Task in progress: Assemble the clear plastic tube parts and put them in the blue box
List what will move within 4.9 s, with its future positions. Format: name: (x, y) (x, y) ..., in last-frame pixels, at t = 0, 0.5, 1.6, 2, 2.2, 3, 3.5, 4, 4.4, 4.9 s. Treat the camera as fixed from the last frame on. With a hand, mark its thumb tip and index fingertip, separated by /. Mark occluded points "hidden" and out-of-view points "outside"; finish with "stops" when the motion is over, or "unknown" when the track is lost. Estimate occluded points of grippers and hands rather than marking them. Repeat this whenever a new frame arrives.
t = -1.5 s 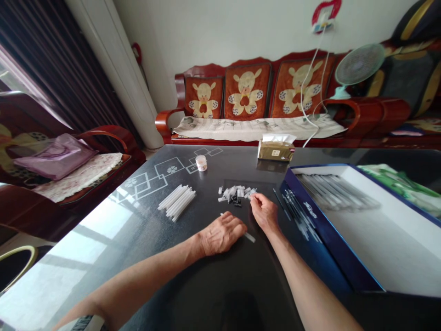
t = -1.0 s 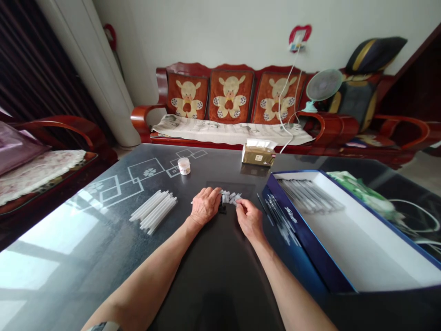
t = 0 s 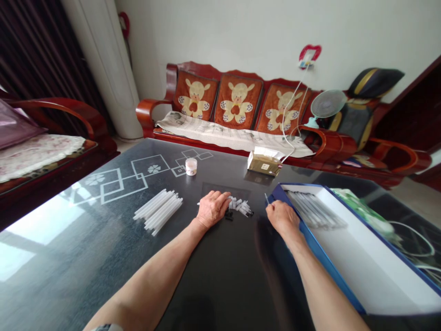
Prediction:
thin pen refill: (269, 206) (259, 192) (240, 196) (228, 199) (224, 198) hidden hidden hidden hidden hidden
small black pen end plug: hidden hidden hidden hidden hidden (231, 210) (234, 196) (232, 197) (232, 197) (235, 198)
right hand: (270, 205)/(269, 209) (257, 190)/(254, 188) (236, 196)/(232, 193) (249, 191)/(250, 191) (245, 192)/(245, 192) (234, 210)/(232, 213) (237, 197)/(235, 196) (234, 197)/(233, 196) (233, 199)/(232, 197) (237, 198)/(234, 205)

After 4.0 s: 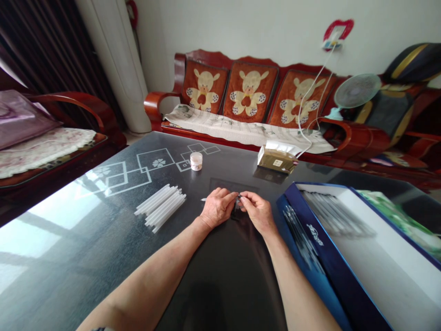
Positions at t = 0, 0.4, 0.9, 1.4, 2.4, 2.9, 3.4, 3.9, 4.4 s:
clear plastic pen barrel: (220, 198) (220, 197) (223, 197) (223, 197) (223, 197) (223, 197) (230, 185) (216, 188) (215, 183)
left hand: (235, 199)/(238, 194) (235, 198)/(238, 193) (238, 203)/(242, 198) (238, 202)/(241, 197) (238, 202)/(240, 197) (238, 203)/(240, 197) (225, 185)/(227, 191) (216, 179)/(218, 185) (218, 178)/(222, 177)
right hand: (241, 197)/(240, 195) (239, 198)/(239, 196) (244, 198)/(241, 205) (243, 199)/(242, 204) (244, 199)/(242, 202) (243, 198)/(240, 204) (250, 192)/(246, 197) (236, 200)/(235, 208) (238, 205)/(237, 199)

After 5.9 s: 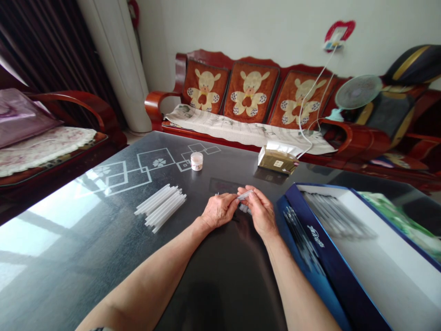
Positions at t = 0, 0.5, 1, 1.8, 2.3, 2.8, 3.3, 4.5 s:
clear plastic pen barrel: (231, 200) (226, 199) (226, 199) (226, 199) (242, 225) (356, 219) hidden hidden
clear plastic pen cap: (245, 194) (241, 196) (240, 195) (239, 198) (257, 230) hidden hidden hidden
left hand: (238, 201)/(240, 199) (236, 200)/(233, 203) (235, 200)/(234, 202) (236, 199)/(234, 198) (247, 231)/(253, 217) (214, 215)/(219, 205) (214, 216)/(219, 209) (172, 212)/(172, 210)
right hand: (250, 192)/(246, 187) (246, 191)/(245, 189) (245, 191)/(245, 190) (243, 192)/(245, 193) (257, 235)/(251, 235) (356, 223)/(349, 225) (334, 206)/(328, 206) (257, 243)/(250, 240)

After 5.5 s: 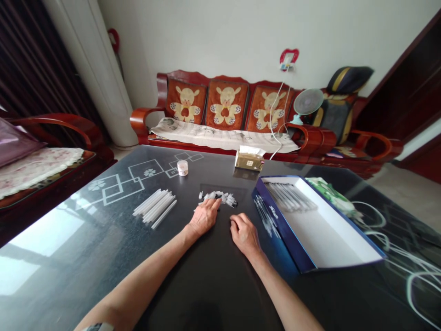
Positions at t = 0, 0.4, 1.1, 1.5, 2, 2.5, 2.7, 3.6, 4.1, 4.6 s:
clear plastic pen barrel: (205, 212) hidden hidden hidden hidden hidden (200, 208) (200, 207) (195, 207) (197, 205)
thin pen refill: hidden hidden hidden (247, 208) (247, 197) (238, 226) (254, 206) (229, 195) (215, 196) (214, 197)
bunch of thin pen refills: (267, 217) (267, 217) (252, 210) (248, 221) (241, 209) stops
left hand: (215, 208)/(220, 202) (213, 206)/(218, 199) (214, 207)/(218, 200) (214, 206)/(218, 200) (217, 204)/(218, 197) (212, 199)/(213, 192) (213, 200)/(215, 194) (215, 201)/(215, 199) (211, 200)/(212, 198) (208, 198)/(212, 191)
right hand: (236, 221)/(231, 218) (246, 220)/(257, 214) (245, 215)/(245, 212) (241, 200)/(241, 203) (239, 185)/(238, 186) (234, 221)/(232, 214) (247, 200)/(246, 193) (219, 194)/(216, 193) (229, 188)/(229, 187) (215, 197)/(212, 194)

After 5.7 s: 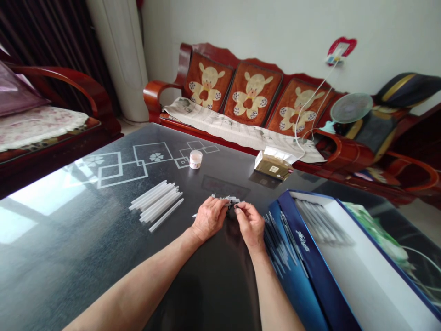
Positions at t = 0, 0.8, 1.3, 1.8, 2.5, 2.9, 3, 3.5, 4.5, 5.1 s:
right hand: (237, 210)/(237, 206) (237, 209)/(234, 204) (237, 208)/(235, 204) (240, 206)/(237, 200) (235, 207)/(235, 204) (234, 208)/(234, 204) (233, 207)/(234, 204) (234, 207)/(233, 204) (236, 206)/(231, 211) (237, 207)/(233, 215)

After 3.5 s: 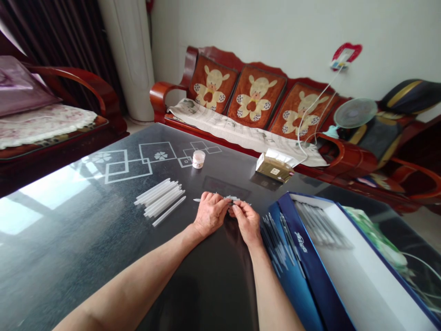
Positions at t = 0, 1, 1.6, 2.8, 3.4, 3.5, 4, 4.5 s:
clear plastic pen barrel: (213, 202) (212, 203) (215, 203) (213, 193) (203, 186) (203, 186) (209, 189) (211, 191)
left hand: (228, 204)/(231, 201) (230, 207)/(233, 203) (230, 208)/(235, 204) (212, 186)/(215, 194) (208, 181)/(210, 177) (207, 181)/(209, 178) (213, 189)/(215, 182) (216, 192)/(216, 184)
right hand: (234, 206)/(233, 203) (237, 205)/(232, 210) (237, 206)/(233, 214) (238, 203)/(229, 207) (225, 210)/(220, 199) (222, 212)/(216, 200) (222, 212)/(216, 204) (222, 210)/(215, 203)

